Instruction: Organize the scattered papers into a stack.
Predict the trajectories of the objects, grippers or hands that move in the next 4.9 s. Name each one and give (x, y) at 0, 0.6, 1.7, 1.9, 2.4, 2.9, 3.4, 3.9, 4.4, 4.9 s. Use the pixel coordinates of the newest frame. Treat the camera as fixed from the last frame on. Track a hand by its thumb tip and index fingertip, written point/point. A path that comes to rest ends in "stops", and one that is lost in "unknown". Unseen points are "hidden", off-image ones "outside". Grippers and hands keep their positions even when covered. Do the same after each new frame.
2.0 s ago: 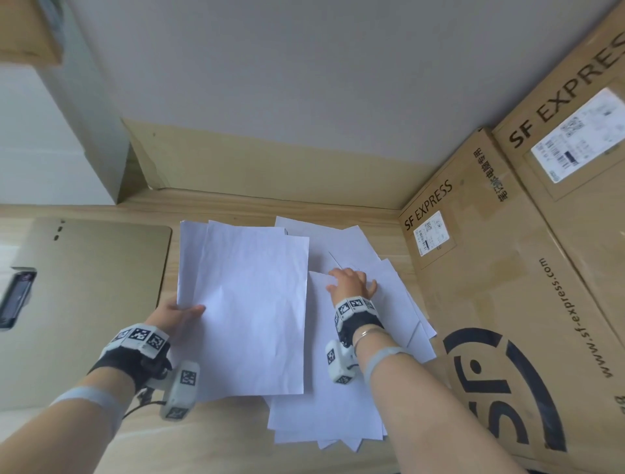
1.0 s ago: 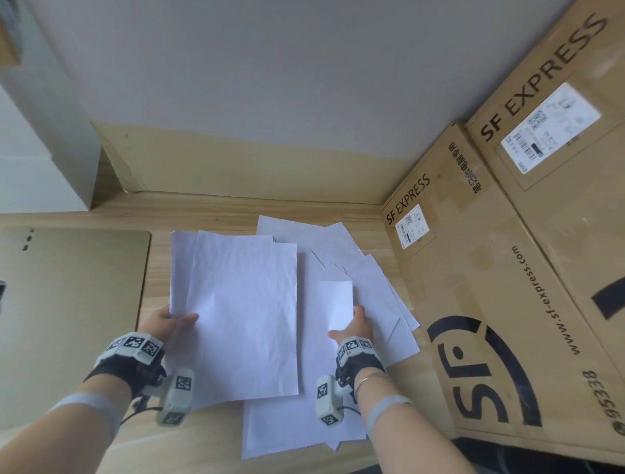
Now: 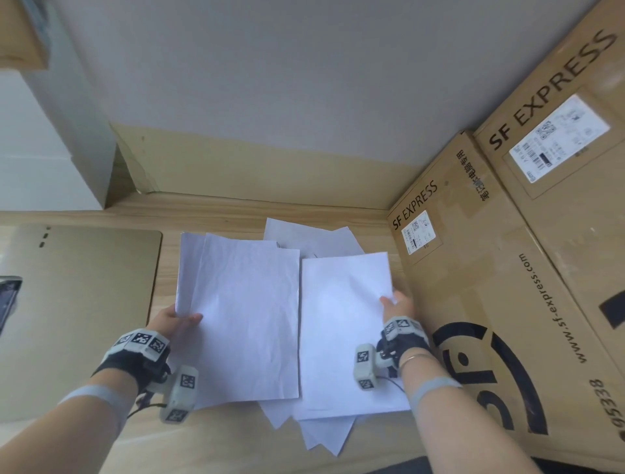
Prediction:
stack of white paper: (238, 319) (243, 327) (231, 316) (229, 315) (224, 317) (227, 319) (223, 323) (231, 323) (240, 315) (271, 210)
white paper sheet: (347, 334) (269, 329) hidden hidden hidden hidden hidden hidden hidden hidden
few white paper sheets: hidden (361, 337) (333, 355) (331, 355) (322, 337) (318, 343) (344, 327) (327, 288) (249, 304) hidden
left hand: (200, 318)/(194, 318) (200, 316)/(195, 320) (200, 314)/(196, 316) (199, 316)/(197, 317) (190, 318)/(190, 323) (196, 322)/(194, 325) (192, 325)/(191, 328) (200, 322)/(193, 321) (218, 310)/(202, 313) (234, 242)/(223, 220)
right hand: (385, 299)/(387, 300) (314, 299)/(313, 286) (357, 323)/(380, 301) (359, 326)/(375, 310) (330, 281)/(314, 256) (330, 328)/(354, 302) (379, 305)/(380, 298) (368, 281)/(365, 273) (270, 291)/(299, 267) (316, 220)/(321, 206)

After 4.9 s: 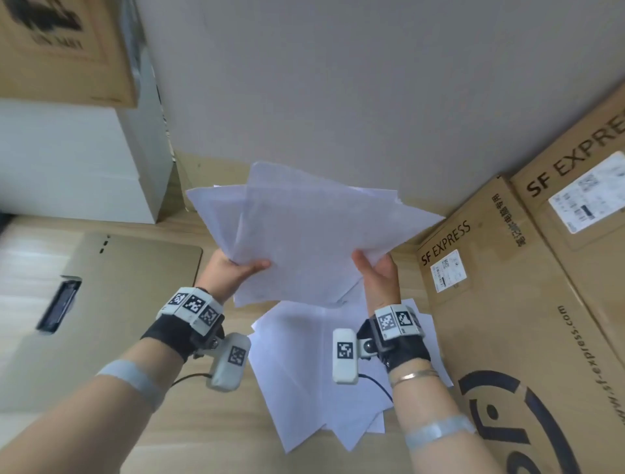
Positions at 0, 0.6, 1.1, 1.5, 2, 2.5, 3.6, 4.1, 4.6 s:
stack of white paper: (308, 239) (305, 268) (294, 275) (289, 291) (269, 304) (265, 306) (258, 308) (248, 296) (253, 310)
few white paper sheets: hidden hidden (405, 351) (405, 351) (368, 349) (368, 361) (369, 364) (346, 352) (329, 376)
left hand: (271, 265)/(263, 244) (278, 223)/(258, 196) (265, 289)/(261, 277) (255, 298)/(254, 300) (242, 318)/(229, 321) (235, 321)/(228, 320) (228, 324)/(225, 322) (217, 314)/(220, 306) (222, 327)/(227, 322)
right hand: (349, 252)/(355, 239) (333, 264)/(349, 249) (307, 305)/(325, 297) (324, 304)/(323, 301) (373, 342)/(371, 304) (372, 337)/(368, 319) (374, 334)/(376, 325) (360, 317)/(376, 309) (340, 340)/(352, 327)

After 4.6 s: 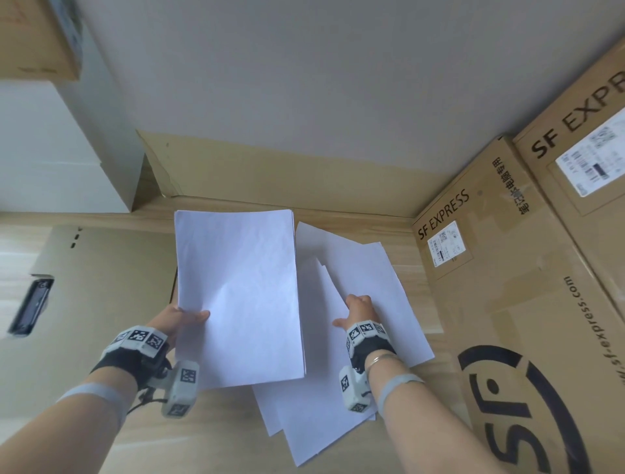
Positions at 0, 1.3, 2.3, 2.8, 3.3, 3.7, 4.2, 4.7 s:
stack of white paper: (239, 298) (262, 331) (251, 316) (255, 324) (252, 333) stops
few white paper sheets: (322, 362) (268, 331) hidden hidden hidden hidden hidden hidden
few white paper sheets: (386, 298) (386, 298) (345, 310) (357, 322) (352, 326) (363, 309) (350, 281) (261, 312)
left hand: (207, 319)/(212, 312) (234, 315)/(223, 328) (219, 316)/(218, 314) (225, 324)/(224, 322) (224, 327)/(218, 327) (225, 330)/(215, 330) (224, 330)/(213, 329) (237, 318)/(225, 319)
right hand: (334, 323)/(346, 309) (316, 309)/(328, 279) (356, 300)/(376, 287) (376, 319)/(398, 317) (384, 324)/(400, 324) (418, 300)/(417, 297) (402, 280)/(399, 285) (310, 310)/(312, 297)

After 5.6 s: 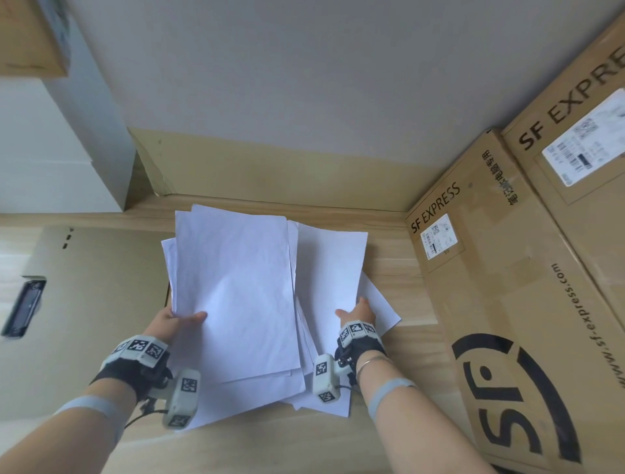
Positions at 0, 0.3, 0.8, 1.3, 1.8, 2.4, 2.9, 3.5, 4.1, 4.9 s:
stack of white paper: (236, 313) (236, 311) (238, 322) (233, 335) (245, 326) (244, 325) (250, 323) (251, 322) (284, 231) (274, 245)
few white paper sheets: (327, 303) (325, 317) (335, 312) (299, 290) (245, 313) hidden hidden hidden hidden hidden
white paper sheet: (378, 311) (378, 311) (364, 308) (352, 305) (340, 302) (341, 295) (362, 267) (254, 320) hidden hidden
left hand: (203, 318)/(201, 313) (202, 317)/(203, 310) (206, 327)/(204, 326) (209, 328)/(204, 322) (208, 327)/(201, 321) (208, 324)/(202, 318) (215, 323)/(206, 316) (226, 307)/(220, 304) (247, 252)/(237, 238) (215, 173)/(211, 198)
right hand: (341, 313)/(354, 303) (341, 336)/(352, 337) (368, 318)/(376, 298) (351, 288)/(348, 287) (337, 314)/(359, 302) (348, 309)/(397, 302) (393, 262)/(406, 267) (292, 294)/(317, 271) (335, 243)/(335, 233) (301, 246)/(325, 228)

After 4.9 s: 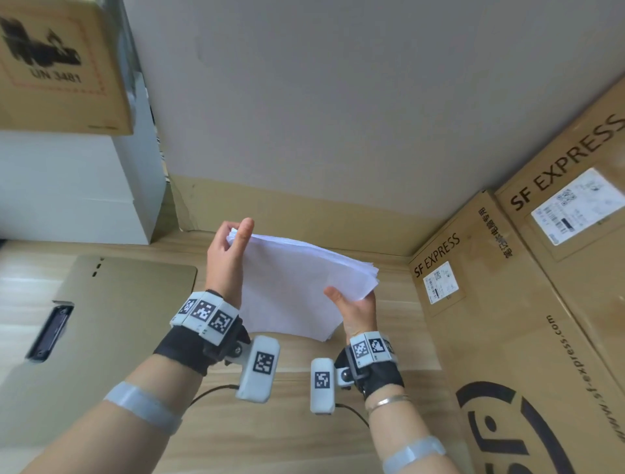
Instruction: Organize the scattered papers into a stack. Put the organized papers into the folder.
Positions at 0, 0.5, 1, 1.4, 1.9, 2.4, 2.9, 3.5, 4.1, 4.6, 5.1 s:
stack of white paper: (296, 285) (292, 285) (289, 281) (290, 281) (287, 277) (259, 322) (263, 333) (329, 342) (341, 336) (349, 315) (307, 350)
tan clipboard folder: (107, 342) (107, 342) (107, 342) (107, 342) (107, 342) (107, 342) (117, 340) (255, 333) (262, 334) (238, 323) (183, 329)
left hand: (253, 222)/(247, 242) (266, 276)/(256, 254) (268, 284)/(263, 263) (268, 289)/(257, 269) (254, 300)/(253, 293) (192, 326)/(189, 326) (131, 345)/(126, 323) (237, 364)/(261, 343) (214, 414)/(264, 375) (179, 392)/(188, 358) (169, 412)/(176, 431)
right hand: (319, 287)/(339, 271) (318, 278)/(338, 266) (344, 267)/(355, 244) (316, 295)/(324, 293) (306, 305)/(317, 305) (285, 333)/(299, 334) (288, 349)/(298, 349) (351, 363)/(358, 363) (360, 359)/(366, 360) (366, 341)/(373, 341) (329, 366)/(337, 367)

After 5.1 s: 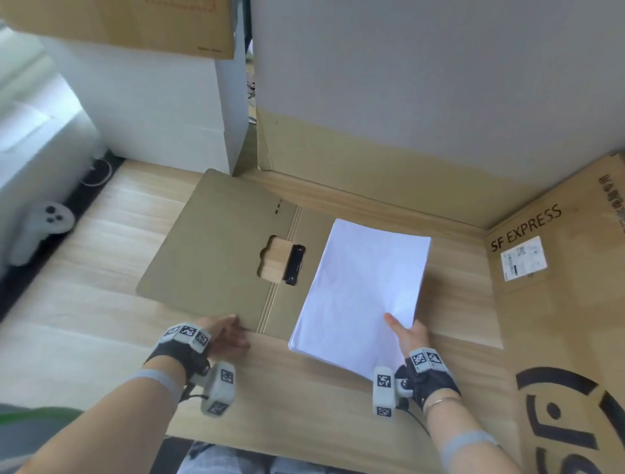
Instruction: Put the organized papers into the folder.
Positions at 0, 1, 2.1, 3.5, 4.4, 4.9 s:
stack of white paper: (363, 296) (345, 275) (335, 276) (347, 295) (347, 295) hidden
tan clipboard folder: (256, 262) (256, 262) (256, 262) (271, 281) (306, 279) (347, 290)
left hand: (238, 319)/(242, 335) (295, 256)/(289, 252) (292, 259)/(295, 238) (218, 269)/(210, 255) (329, 229)/(327, 234) (392, 313)/(395, 308)
right hand: (383, 315)/(390, 319) (365, 290)/(371, 294) (356, 289)/(366, 290) (394, 303)/(391, 302) (391, 305)/(392, 306) (423, 320)/(418, 320)

